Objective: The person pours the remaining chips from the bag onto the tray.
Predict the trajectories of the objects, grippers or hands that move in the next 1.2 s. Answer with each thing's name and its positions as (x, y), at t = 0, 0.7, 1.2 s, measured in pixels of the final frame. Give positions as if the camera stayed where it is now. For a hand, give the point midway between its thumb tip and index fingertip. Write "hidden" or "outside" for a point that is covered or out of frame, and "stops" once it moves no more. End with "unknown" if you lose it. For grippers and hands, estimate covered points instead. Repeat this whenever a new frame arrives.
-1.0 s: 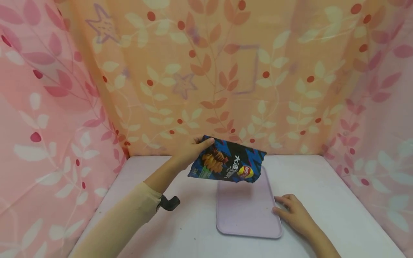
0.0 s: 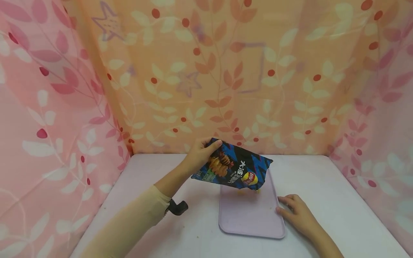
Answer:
blue and black Lay's chip bag: (233, 166) (235, 161) (237, 157)
left hand: (222, 143) (228, 140) (227, 133)

